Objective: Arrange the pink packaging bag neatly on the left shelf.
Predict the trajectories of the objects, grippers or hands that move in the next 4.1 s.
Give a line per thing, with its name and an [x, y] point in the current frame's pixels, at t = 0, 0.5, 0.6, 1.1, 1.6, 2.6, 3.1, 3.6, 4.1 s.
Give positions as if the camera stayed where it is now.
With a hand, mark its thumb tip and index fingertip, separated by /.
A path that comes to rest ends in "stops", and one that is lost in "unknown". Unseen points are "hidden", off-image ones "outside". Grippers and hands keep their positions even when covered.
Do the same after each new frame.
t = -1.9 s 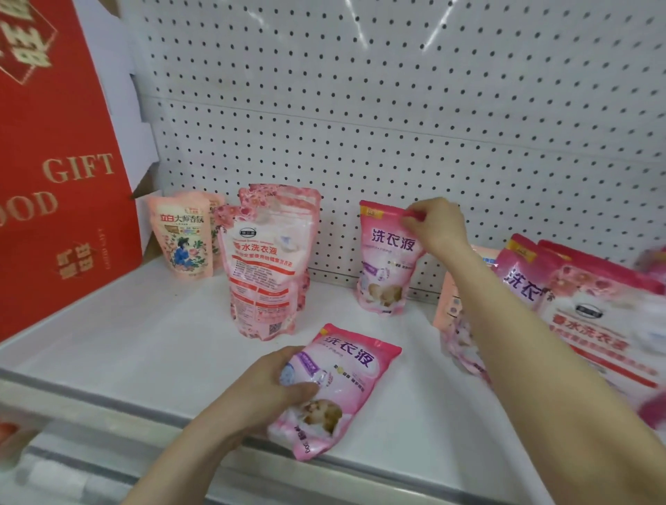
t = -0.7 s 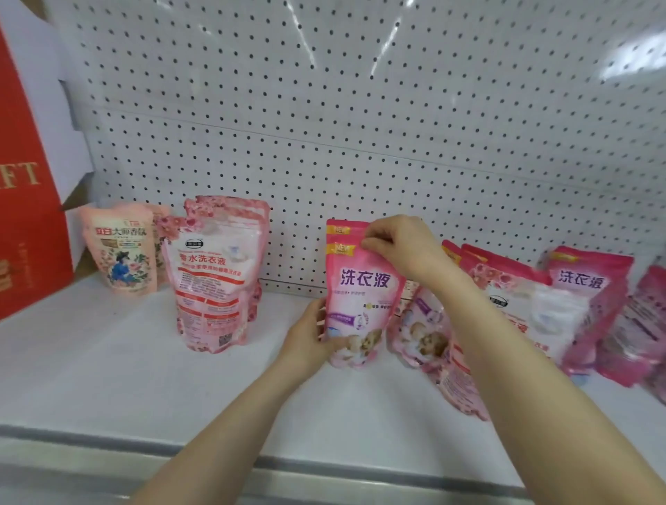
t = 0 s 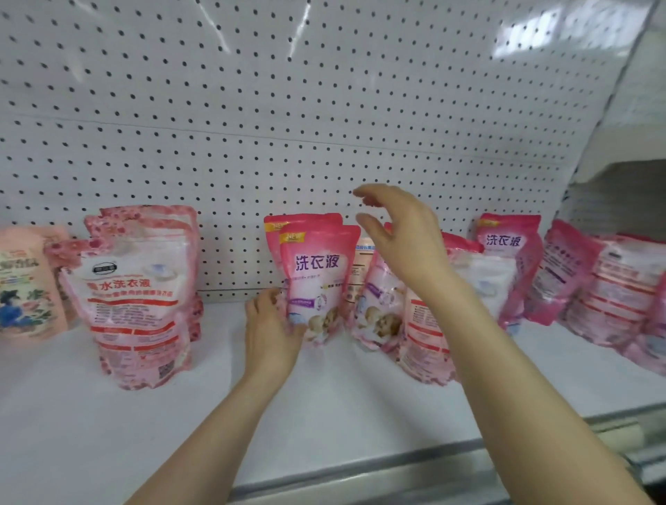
pale pink floral detergent pouch: [447, 318] [470, 327] [472, 325] [451, 344] [419, 361] [187, 394] [160, 391] [160, 364] [121, 374]
pale pink floral detergent pouch: [130, 310] [130, 310] [130, 310] [130, 310] [130, 310] [131, 313] [39, 350] [100, 331] [130, 310]
left hand: [306, 323]/[282, 293] [428, 361]/[417, 308] [470, 388]/[431, 302] [411, 354]/[398, 330] [367, 368]/[356, 341] [105, 301]/[86, 284] [104, 339]/[44, 300] [121, 375]/[71, 323] [124, 345]/[111, 317]
right hand: [362, 213]/[357, 190] [483, 281]/[491, 279] [473, 277]/[485, 286] [433, 278]/[429, 251] [391, 275]/[389, 261] [281, 274]/[245, 283] [220, 292]/[230, 282] [228, 283]/[237, 277] [189, 276]/[199, 278]

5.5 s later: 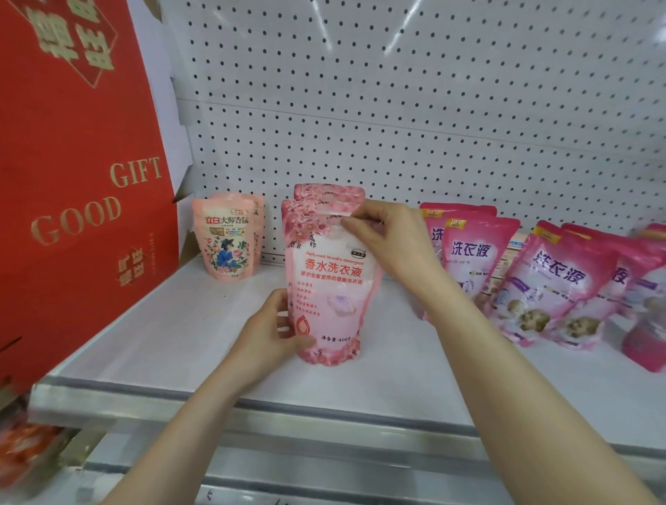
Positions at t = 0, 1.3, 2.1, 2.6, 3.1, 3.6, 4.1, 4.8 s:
hot pink detergent pouch: [473, 260] [511, 270] [454, 265] stops
pale pink floral detergent pouch: [331, 289] [360, 296] stops
hot pink detergent pouch: [543, 283] [535, 292] [509, 266] [521, 273] [465, 285] stops
hot pink detergent pouch: [598, 292] [605, 310] [542, 299] [544, 299] [546, 279] stops
small peach detergent pouch: [507, 262] [507, 262] [507, 262] [584, 316] [571, 342] [523, 337] [510, 330] [339, 371]
small peach detergent pouch: hidden hidden outside outside [617, 286] [614, 319] [610, 320] [473, 402]
left hand: [318, 339]/[303, 297] [537, 296]/[504, 245] [556, 320]/[524, 261] [557, 328]/[518, 273] [582, 343]/[577, 329] [543, 357]/[533, 332] [527, 368]/[512, 335] [343, 427]/[322, 382]
right hand: [343, 217]/[349, 229] [615, 259]/[612, 256] [566, 223]/[544, 224] [607, 288]/[608, 287] [613, 269]/[626, 238] [618, 296]/[637, 268] [607, 345]/[615, 332] [491, 423]/[483, 408]

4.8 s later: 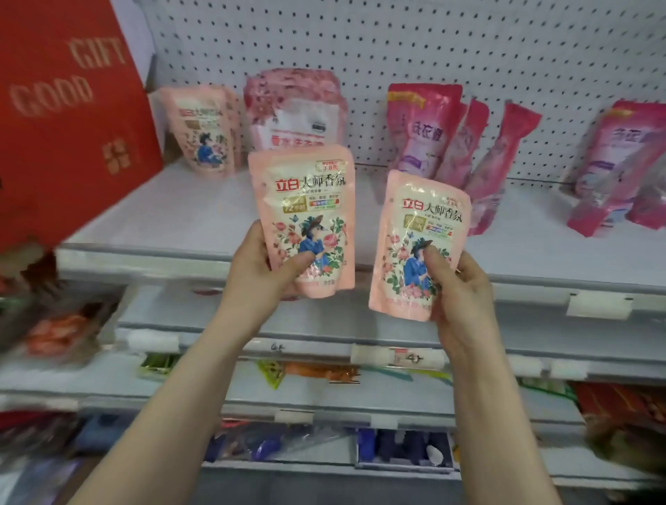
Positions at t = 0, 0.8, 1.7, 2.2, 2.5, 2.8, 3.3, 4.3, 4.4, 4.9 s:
pale pink floral detergent pouch: [302, 130] [302, 130] [302, 130] [302, 130] [302, 130] [302, 130] [295, 159] [303, 166] stops
hot pink detergent pouch: [497, 167] [497, 167] [497, 167] [497, 167] [497, 167] [497, 167] [497, 167] [515, 168] [524, 168] [506, 152]
small peach detergent pouch: [306, 222] [116, 155] [163, 177] [192, 160] [199, 158] [188, 153] stops
small peach detergent pouch: [419, 248] [209, 132] [207, 139] [200, 107] [200, 107] [200, 107] [200, 107] hidden hidden hidden
left hand: [309, 258]/[291, 228] [117, 180]/[86, 152] [152, 192]/[134, 164] [198, 197]/[165, 156] [187, 191]/[169, 159] [174, 184]/[154, 146] [258, 202]/[263, 177] [477, 167]/[462, 139] [480, 164]/[467, 143] [465, 164]/[461, 169]
right hand: [426, 250]/[423, 244] [198, 132]/[202, 125] [193, 75]/[183, 63] [187, 106]/[183, 108] [193, 105]/[193, 104] [201, 114]/[192, 87] [328, 186]/[320, 171] [539, 146]/[539, 139] [553, 135]/[555, 125] [534, 105]/[520, 103]

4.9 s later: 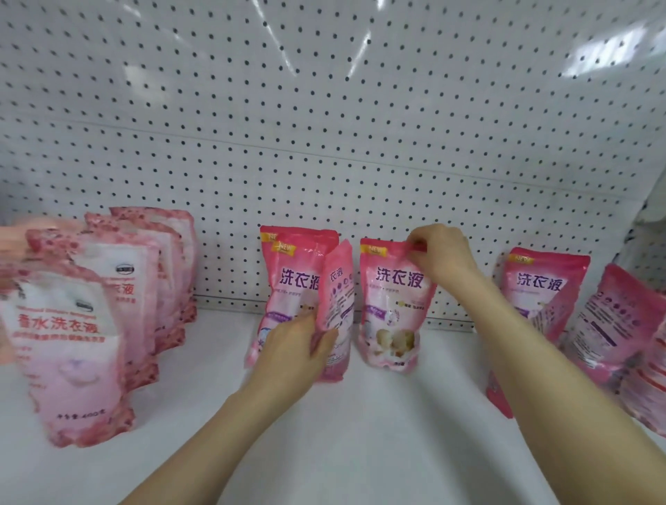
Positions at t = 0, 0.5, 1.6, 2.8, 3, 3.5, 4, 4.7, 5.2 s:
hot pink detergent pouch: [297, 233] [297, 233] [297, 233] [299, 281] [302, 281] [321, 274] [321, 230] stops
hot pink detergent pouch: [293, 294] [293, 294] [308, 380] [385, 340] [387, 339] [373, 341] [325, 300] [332, 298] [326, 295]
hot pink detergent pouch: [335, 310] [337, 312] [414, 306] [405, 263] [405, 263] [405, 263] [405, 263] [405, 263] [394, 307]
hot pink detergent pouch: [395, 304] [385, 284] [397, 243] stops
left hand: [333, 328]/[321, 340] [326, 319]/[323, 345] [302, 374]/[303, 356] [294, 314]/[262, 282] [308, 318]/[291, 288] [332, 311]/[304, 278] [305, 350]/[305, 318] [329, 350]/[306, 324] [307, 346]/[291, 326]
right hand: [417, 255]/[404, 251] [386, 229]/[381, 222] [393, 258]/[397, 258] [408, 298]/[414, 304] [419, 301]/[429, 309] [372, 284]/[379, 297] [329, 255]/[321, 243] [342, 243]/[334, 241] [406, 250]/[392, 233]

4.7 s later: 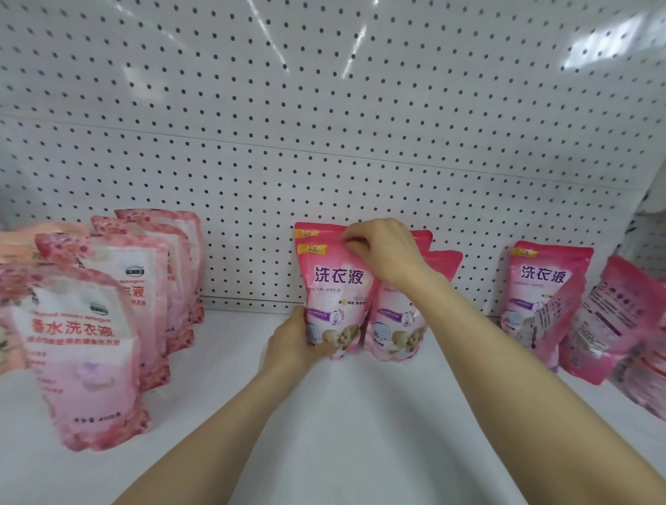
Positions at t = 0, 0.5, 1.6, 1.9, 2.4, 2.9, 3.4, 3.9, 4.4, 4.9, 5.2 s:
hot pink detergent pouch: [339, 296] [333, 293] [333, 247] stops
hot pink detergent pouch: [404, 309] [402, 301] [424, 298] stops
hot pink detergent pouch: [549, 321] [549, 321] [625, 374] [591, 371] [580, 375] [411, 383] [234, 393] [261, 383] [398, 381] [454, 340] [433, 329]
hot pink detergent pouch: [609, 321] [609, 321] [626, 351] [618, 351] [601, 350] [526, 347] [366, 336] [348, 329] [331, 324] [361, 336] [355, 333]
left hand: [338, 347]/[315, 322] [317, 344]/[300, 324] [505, 339]/[497, 354] [485, 345]/[487, 353] [520, 378]/[481, 343] [380, 385]/[361, 364] [241, 399]/[219, 373] [265, 395]/[244, 366] [386, 395]/[365, 347] [354, 292]/[352, 258] [356, 266]/[353, 248]
right hand: [349, 241]/[341, 239] [414, 246]/[400, 230] [608, 309]/[609, 300] [604, 292]/[601, 273] [607, 350]/[592, 328] [521, 334]/[531, 322] [357, 322]/[372, 316] [337, 308]/[348, 308] [399, 314]/[401, 277] [457, 287]/[453, 276] [434, 277]/[431, 271]

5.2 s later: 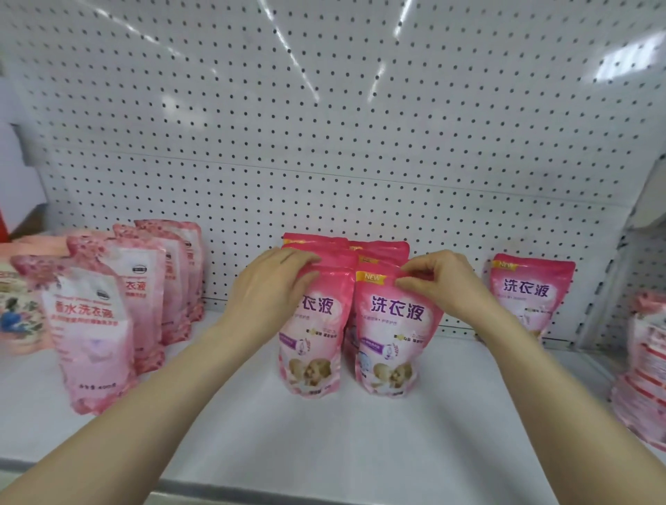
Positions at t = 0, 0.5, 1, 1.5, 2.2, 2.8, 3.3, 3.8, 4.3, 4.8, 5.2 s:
hot pink detergent pouch: [323, 253] [311, 261] [316, 260] stops
hot pink detergent pouch: [373, 262] [388, 267] stops
hot pink detergent pouch: [393, 331] [393, 332] [393, 332] [393, 332] [391, 331] [389, 328] [380, 325] stops
hot pink detergent pouch: [526, 297] [526, 297] [526, 297] [526, 297] [526, 297] [526, 297] [526, 297] [521, 304] [512, 325] [510, 337] [497, 340]
pale pink floral detergent pouch: [645, 370] [645, 370] [645, 370] [645, 370] [645, 370] [645, 370] [645, 370] outside [595, 354] [546, 357] [555, 350]
left hand: [315, 268]/[317, 254] [289, 250]/[295, 244] [307, 233]/[315, 227] [330, 270]/[327, 261] [319, 269]/[318, 265] [321, 270]/[324, 256] [433, 337]/[444, 308] [517, 308]/[489, 294] [505, 322]/[498, 318] [500, 335]/[500, 323] [494, 359]/[495, 345]
right hand: [393, 282]/[392, 276] [399, 264]/[398, 260] [396, 251]/[392, 242] [404, 240]/[402, 240] [403, 279]/[399, 276] [404, 287]/[403, 271] [575, 380]/[577, 348] outside [630, 294]/[604, 281] [590, 341]/[588, 309] [581, 358]/[561, 348]

